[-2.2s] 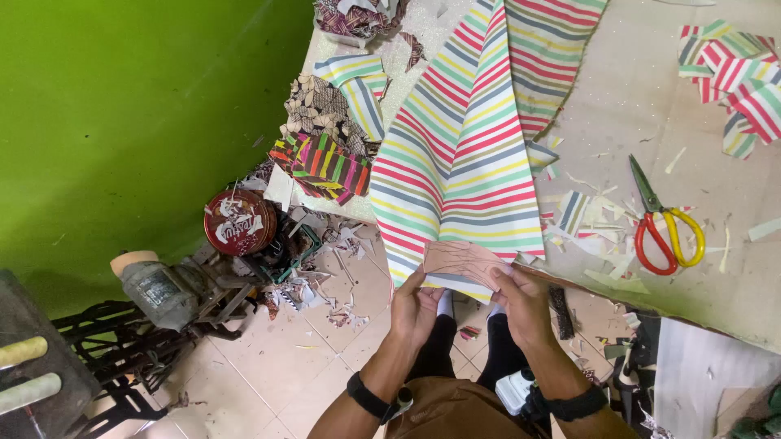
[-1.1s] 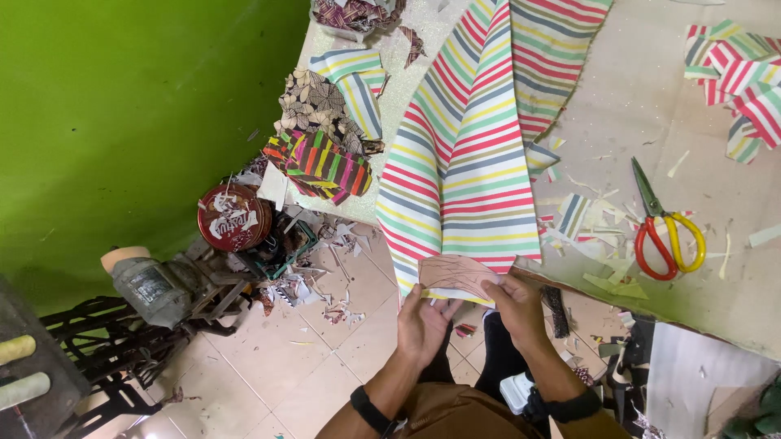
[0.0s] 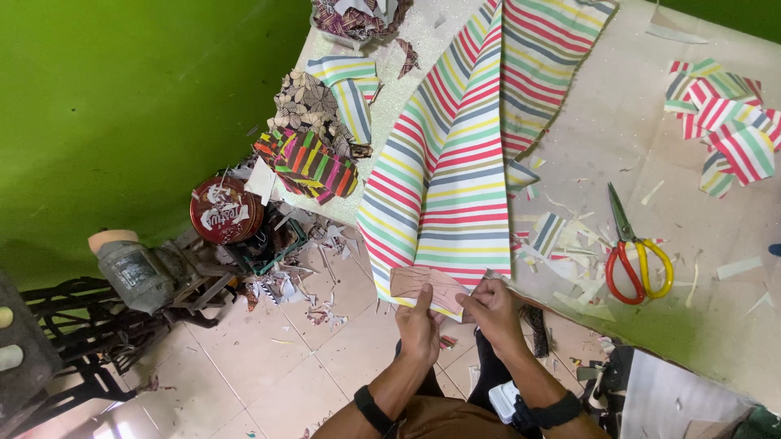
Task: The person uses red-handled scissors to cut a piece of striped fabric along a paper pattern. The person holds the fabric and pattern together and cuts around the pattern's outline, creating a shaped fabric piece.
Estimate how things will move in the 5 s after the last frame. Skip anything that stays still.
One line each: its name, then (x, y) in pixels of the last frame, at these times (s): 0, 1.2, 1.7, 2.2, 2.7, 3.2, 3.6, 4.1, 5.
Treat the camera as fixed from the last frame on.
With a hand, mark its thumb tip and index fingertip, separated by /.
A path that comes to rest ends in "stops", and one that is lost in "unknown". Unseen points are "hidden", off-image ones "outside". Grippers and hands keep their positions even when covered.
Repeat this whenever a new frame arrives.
red and yellow handled scissors: (632, 250) (626, 231) (627, 236) (624, 260) (574, 315) (536, 328) (520, 322) (519, 317) (515, 315)
pinkish-brown paper pattern: (428, 289) (410, 264) (406, 258) (421, 265) (429, 264) (437, 275) stops
large striped fabric: (458, 149) (462, 130) (472, 130) (479, 132) (481, 135) (478, 140) (480, 137) (478, 136) (472, 133)
left hand: (426, 288)/(426, 278) (398, 261)/(395, 254) (399, 253)/(396, 252) (412, 260)/(405, 246) (418, 261)/(412, 250) (431, 275)/(419, 263) (431, 278)/(421, 266) (433, 281)/(424, 270) (431, 281)/(427, 271)
right hand: (461, 294)/(473, 293) (623, 266)/(645, 251) (619, 265)/(644, 248) (636, 309)/(617, 285) (594, 352)/(564, 325) (562, 345)/(523, 334) (544, 334)/(509, 330) (524, 327)/(514, 335) (535, 329)/(519, 339)

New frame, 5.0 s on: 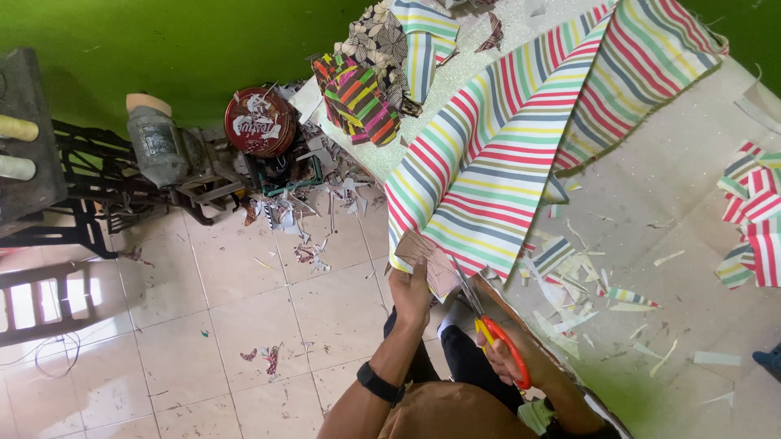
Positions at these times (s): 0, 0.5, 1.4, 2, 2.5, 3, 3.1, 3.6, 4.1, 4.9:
red and yellow handled scissors: (487, 322) (486, 320) (475, 313) (475, 306) (479, 298) (480, 291) (480, 289) (481, 278) (484, 268) (483, 267)
pinkish-brown paper pattern: (430, 261) (430, 263) (424, 263) (425, 262) (431, 266) (435, 271) (435, 271) (436, 269) stops
large striped fabric: (525, 137) (524, 135) (520, 137) (521, 135) (526, 133) (528, 136) (527, 135) (528, 132) (528, 125) (533, 122)
right hand: (500, 341)/(479, 347) (488, 331)/(479, 338) (485, 323)/(464, 326) (483, 317)/(472, 330) (490, 310)/(473, 320) (490, 303)/(478, 312) (485, 304)/(479, 310) (493, 291)/(482, 299) (501, 276)/(486, 291) (511, 278)/(483, 298)

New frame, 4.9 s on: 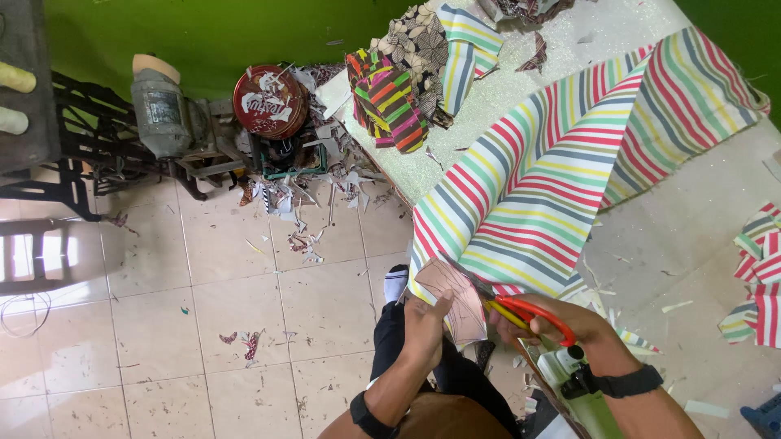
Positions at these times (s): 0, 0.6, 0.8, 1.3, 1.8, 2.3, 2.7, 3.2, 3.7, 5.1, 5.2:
pinkish-brown paper pattern: (455, 298) (458, 300) (456, 301) (459, 303) (459, 304) (453, 312) stops
left hand: (451, 294)/(447, 276) (453, 297)/(446, 277) (453, 298)/(450, 280) (453, 301)/(453, 283) (453, 300)/(447, 278) (434, 282)/(435, 271) stops
right hand: (539, 324)/(498, 332) (535, 327)/(491, 322) (527, 328)/(512, 328) (531, 324)/(494, 320) (514, 330)/(510, 319) (501, 337)/(496, 323) (520, 325)/(496, 324) (517, 317)/(491, 326) (526, 322)/(485, 325) (525, 323)/(495, 322) (541, 323)/(510, 328)

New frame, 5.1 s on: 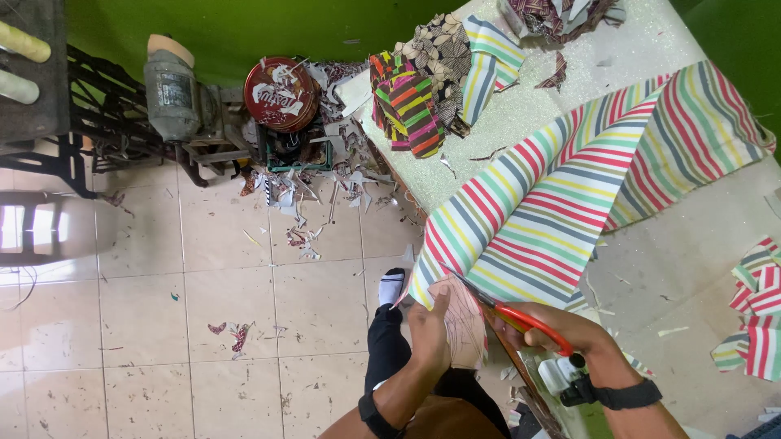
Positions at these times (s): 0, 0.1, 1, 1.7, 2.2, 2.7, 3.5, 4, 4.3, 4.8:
red and yellow handled scissors: (503, 311) (513, 314) (612, 392) (664, 150) (746, 87) outside (599, 283) (581, 283) (577, 273) (570, 266)
pinkish-brown paper pattern: (461, 321) (460, 319) (481, 261) (426, 273) (405, 207) (516, 159) (443, 231) (457, 257) (458, 260) (471, 267)
large striped fabric: (586, 185) (585, 183) (593, 198) (553, 195) (559, 154) (713, 143) (643, 188) (655, 197) (654, 191) (665, 200)
left hand: (444, 291)/(447, 280) (443, 289)/(446, 277) (479, 224)/(485, 220) (403, 274)/(412, 262) (373, 186)/(383, 179) (523, 106)/(533, 105) (459, 207)/(464, 212) (474, 234)/(474, 241) (473, 238)/(478, 242) (487, 244)/(494, 240)
right hand: (531, 334)/(498, 330) (547, 335)/(511, 338) outside/(580, 379) (636, 160)/(660, 165) (713, 101)/(731, 100) outside (613, 307)/(572, 283) (607, 328)/(566, 289) (600, 318)/(566, 287) (607, 308)/(554, 282)

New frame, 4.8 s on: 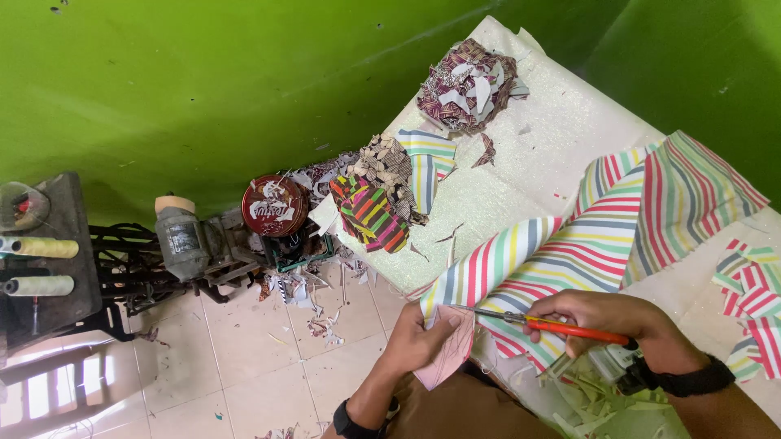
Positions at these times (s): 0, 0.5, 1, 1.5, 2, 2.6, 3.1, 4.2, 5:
red and yellow handled scissors: (535, 322) (525, 315) (523, 318) (519, 318) (514, 319) (510, 315) (537, 328) (510, 311) (499, 315)
pinkish-brown paper pattern: (448, 345) (440, 345) (438, 348) (439, 351) (438, 356) (441, 353) (443, 365) (434, 370) (433, 369)
large striped fabric: (594, 244) (592, 237) (592, 235) (585, 235) (581, 236) (578, 236) (571, 238) (575, 231) (577, 230)
left hand: (456, 320)/(463, 313) (447, 310)/(452, 306) (449, 315)/(451, 309) (451, 318)/(451, 319) (453, 325)/(447, 330) (458, 324)/(459, 321) (463, 337)/(462, 334) (458, 345)/(460, 332) (456, 347)/(458, 324)
right hand: (570, 362)/(530, 336) (543, 342)/(524, 333) (547, 352)/(537, 337) (539, 358)/(529, 335) (540, 357)/(521, 331) (536, 360)/(513, 328) (568, 372)/(539, 346) (550, 343)/(515, 320) (544, 339)/(511, 328)

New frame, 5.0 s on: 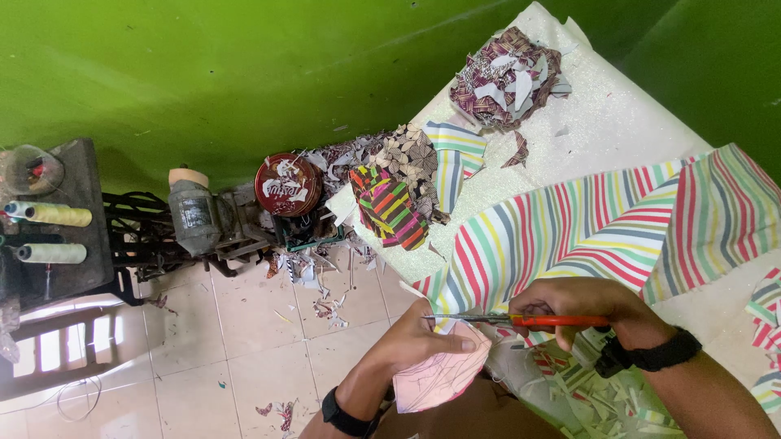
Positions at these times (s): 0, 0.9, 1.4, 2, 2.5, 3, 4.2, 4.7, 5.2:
red and yellow handled scissors: (517, 321) (505, 315) (568, 348) outside outside outside outside outside outside
pinkish-brown paper pattern: (443, 370) (441, 364) (477, 350) (598, 405) outside outside outside outside outside
large striped fabric: (604, 238) (588, 236) (556, 254) stops
left hand: (469, 349)/(472, 325) (471, 339)/(473, 325) (498, 316)/(504, 313) (609, 372)/(619, 367) outside/(639, 436) outside outside outside outside
right hand: (566, 352)/(527, 335) (545, 368)/(507, 328) (542, 384)/(550, 346) outside/(597, 427) outside outside outside outside outside

